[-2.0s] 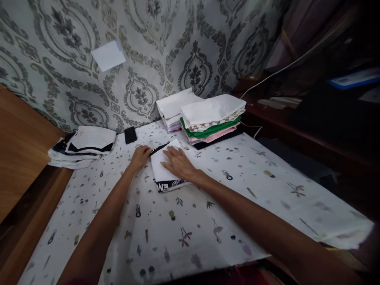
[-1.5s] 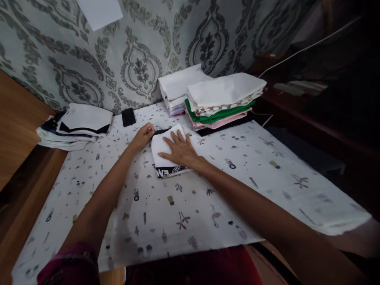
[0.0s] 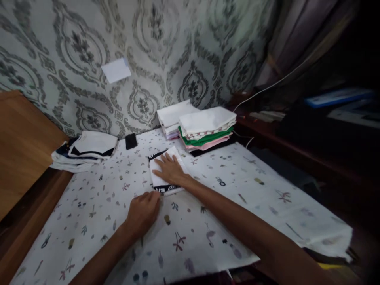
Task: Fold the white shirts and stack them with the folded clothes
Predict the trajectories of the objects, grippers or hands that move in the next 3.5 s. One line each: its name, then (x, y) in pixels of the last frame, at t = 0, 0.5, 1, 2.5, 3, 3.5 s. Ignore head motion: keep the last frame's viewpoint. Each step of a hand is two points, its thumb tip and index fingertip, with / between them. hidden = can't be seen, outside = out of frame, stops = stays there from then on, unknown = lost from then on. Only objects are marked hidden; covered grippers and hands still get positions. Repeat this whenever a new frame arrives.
white shirt with black lettered trim: (166, 170) (172, 171) (153, 177) (177, 112) (174, 112) hidden
left hand: (158, 200)/(158, 201) (165, 182)/(159, 184) (142, 180)/(138, 174) unknown
right hand: (155, 169)/(157, 159) (166, 157)/(165, 151) unknown

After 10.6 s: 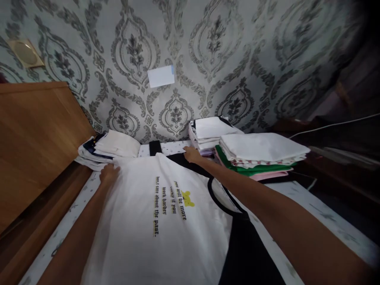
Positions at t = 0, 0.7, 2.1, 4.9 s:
white T-shirt with black sleeves: (166, 218) (166, 215) (170, 214) (155, 230)
left hand: (119, 167)/(115, 168) (112, 167)/(110, 165) (170, 146)/(168, 143) outside
right hand: (181, 154)/(184, 152) (188, 152)/(186, 151) (189, 146)/(185, 142) unknown

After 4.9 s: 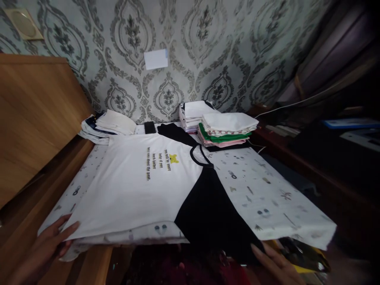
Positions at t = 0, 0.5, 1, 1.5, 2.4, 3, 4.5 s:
left hand: (79, 220)/(73, 216) (93, 196)/(86, 193) (139, 154)/(137, 149) (129, 150)/(126, 144) (141, 150)/(139, 145) (140, 175)/(137, 165) (117, 136)/(119, 137)

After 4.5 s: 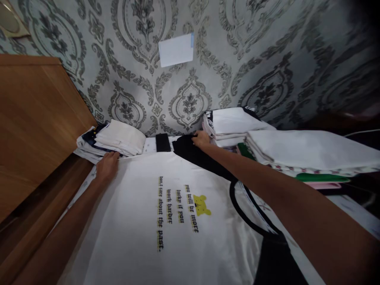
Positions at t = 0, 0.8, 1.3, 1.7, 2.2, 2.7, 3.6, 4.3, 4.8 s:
white T-shirt with black sleeves: (166, 220) (169, 255) (168, 253) (169, 244) (171, 245) (166, 247) (181, 262) (175, 249) (169, 245)
left hand: (116, 159)/(119, 160) (91, 204)/(103, 198) (97, 201)/(106, 196) (117, 182)/(117, 180) (107, 185)/(102, 182) (98, 186)/(96, 182) (187, 235)/(194, 237) (214, 233)/(211, 206) (153, 188)/(151, 174)
right hand: (193, 139)/(192, 136) (264, 244)/(245, 229) (256, 210)/(239, 198) (234, 175)/(225, 171) (230, 175)/(222, 170) (211, 226)/(202, 209) (254, 270)/(240, 239) (211, 185)/(215, 172) (200, 191)/(198, 178)

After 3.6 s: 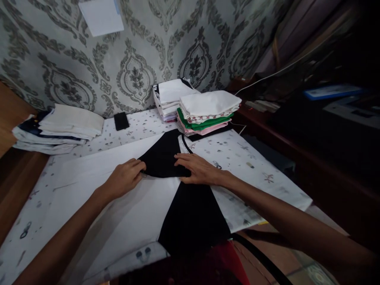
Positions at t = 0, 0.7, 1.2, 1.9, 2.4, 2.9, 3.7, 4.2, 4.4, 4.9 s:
white T-shirt with black sleeves: (140, 190) (139, 190) (135, 190) (135, 191) (131, 194) (130, 195) (128, 192) (131, 192) stops
left hand: (139, 172)/(146, 174) (160, 169)/(160, 155) (114, 154)/(112, 146) (63, 181)/(59, 172) (52, 189)/(62, 188) (54, 189)/(60, 187) (106, 174)/(110, 167) (72, 181)/(71, 170) (45, 184)/(48, 176) (87, 165)/(85, 158)
right hand: (181, 178)/(175, 167) (161, 142)/(165, 134) (153, 148)/(152, 140) (155, 161)/(154, 151) (174, 168)/(168, 172) (148, 178)/(150, 174) (102, 165)/(101, 169) (106, 171)/(106, 176) (106, 175)/(105, 179) (133, 162)/(131, 153)

